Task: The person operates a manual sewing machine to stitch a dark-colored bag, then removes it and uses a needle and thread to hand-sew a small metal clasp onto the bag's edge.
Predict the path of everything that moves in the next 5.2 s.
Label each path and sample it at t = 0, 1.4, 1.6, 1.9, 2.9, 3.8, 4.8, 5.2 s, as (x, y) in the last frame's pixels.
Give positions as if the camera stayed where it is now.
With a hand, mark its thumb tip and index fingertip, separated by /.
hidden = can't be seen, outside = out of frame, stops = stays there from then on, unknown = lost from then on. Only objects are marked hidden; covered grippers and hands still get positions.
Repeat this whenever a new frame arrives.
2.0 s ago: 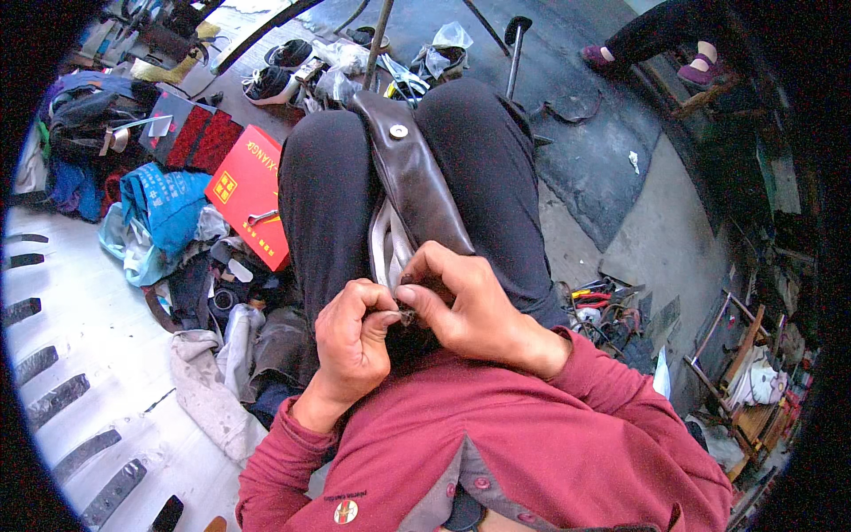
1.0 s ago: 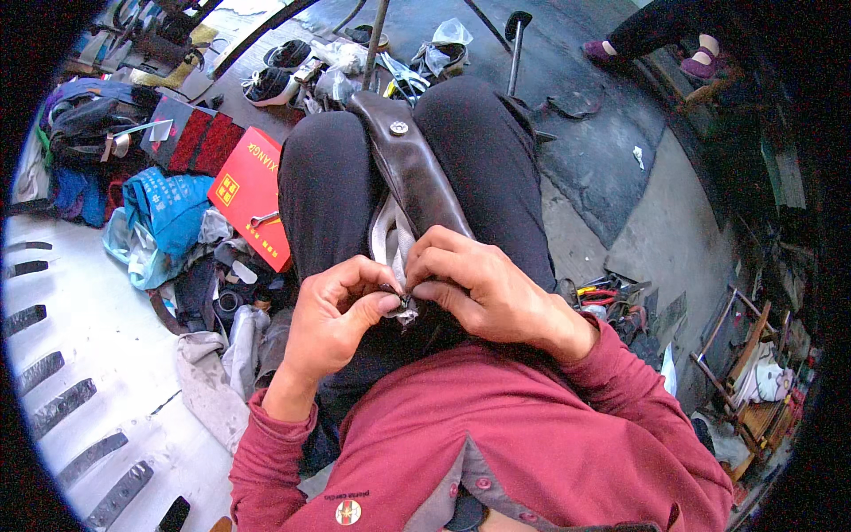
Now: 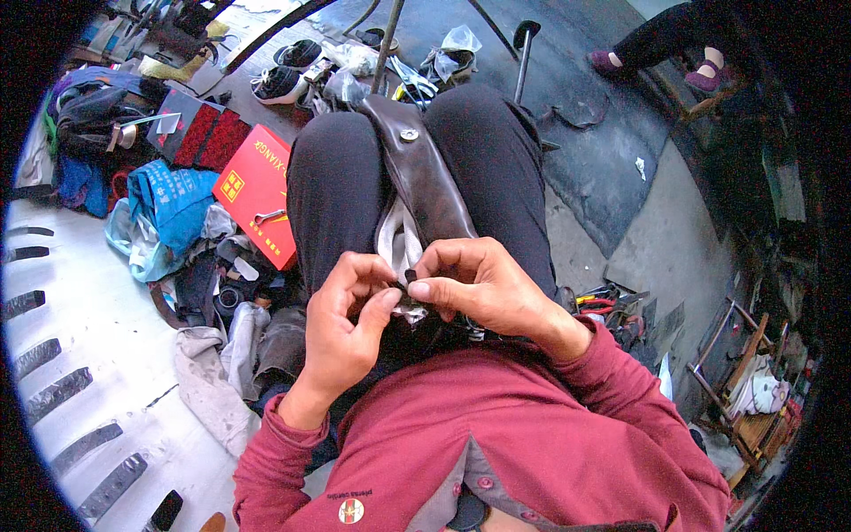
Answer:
left hand: (399, 293)/(391, 281) (392, 307)/(388, 307) (395, 306)/(390, 309) (397, 308)/(392, 309) (394, 298)/(391, 295) (398, 286)/(396, 275) (398, 294)/(400, 273) (404, 304)/(402, 292)
right hand: (412, 292)/(416, 292) (401, 290)/(411, 275) (403, 292)/(412, 283) (404, 295)/(409, 280) (424, 291)/(423, 280) (410, 296)/(410, 292) (424, 282)/(429, 277) (416, 287)/(426, 278)

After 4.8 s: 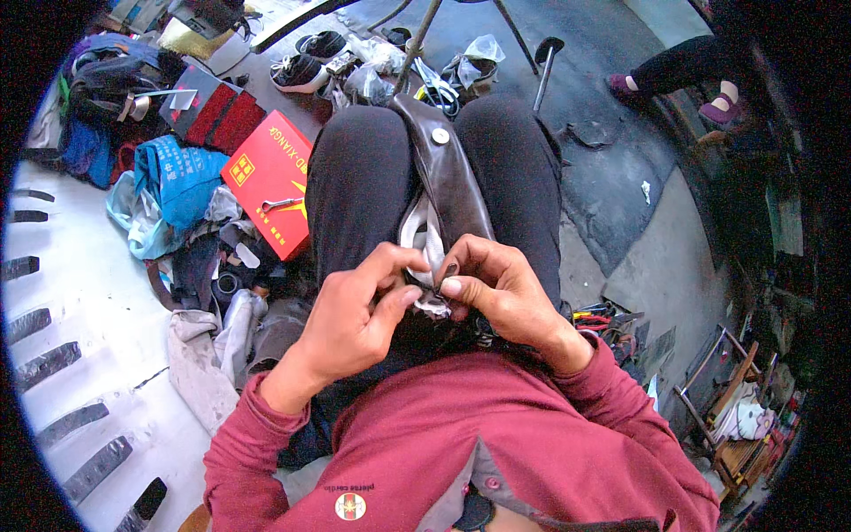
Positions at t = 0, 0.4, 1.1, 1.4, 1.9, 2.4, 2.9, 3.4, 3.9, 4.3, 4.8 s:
left hand: (415, 294)/(419, 273) (420, 304)/(419, 292) (423, 298)/(421, 286) (418, 297)/(417, 291) (411, 302)/(404, 301) (411, 285)/(412, 276) (406, 276)/(407, 275) (409, 268)/(408, 270) (412, 275)/(409, 266) (415, 301)/(420, 291) (404, 309)/(419, 305)
right hand: (441, 284)/(446, 280) (433, 288)/(441, 281) (426, 280)/(437, 278) (422, 281)/(427, 265) (423, 281)/(430, 284) (416, 278)/(427, 277) (433, 284)/(432, 275) (424, 281)/(417, 277) (415, 281)/(417, 278) (410, 270)/(413, 263) (415, 276)/(409, 263)

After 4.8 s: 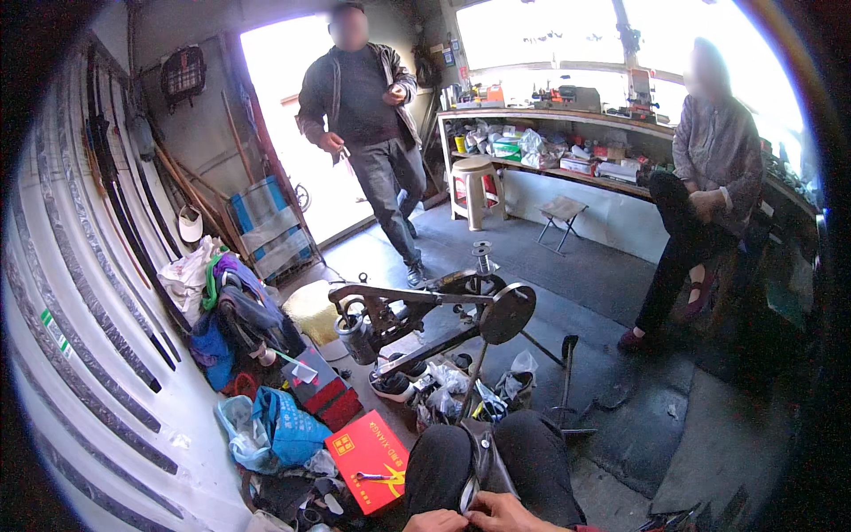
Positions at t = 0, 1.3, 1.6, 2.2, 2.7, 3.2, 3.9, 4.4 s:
left hand: (460, 527)/(469, 523) outside/(453, 519) outside/(446, 522) (450, 519)/(452, 511) (464, 523)/(468, 513) (468, 527)/(469, 522) stops
right hand: (468, 509)/(465, 505) (475, 509)/(482, 514) (472, 514)/(482, 516) (473, 512)/(473, 517) (478, 519)/(476, 521) stops

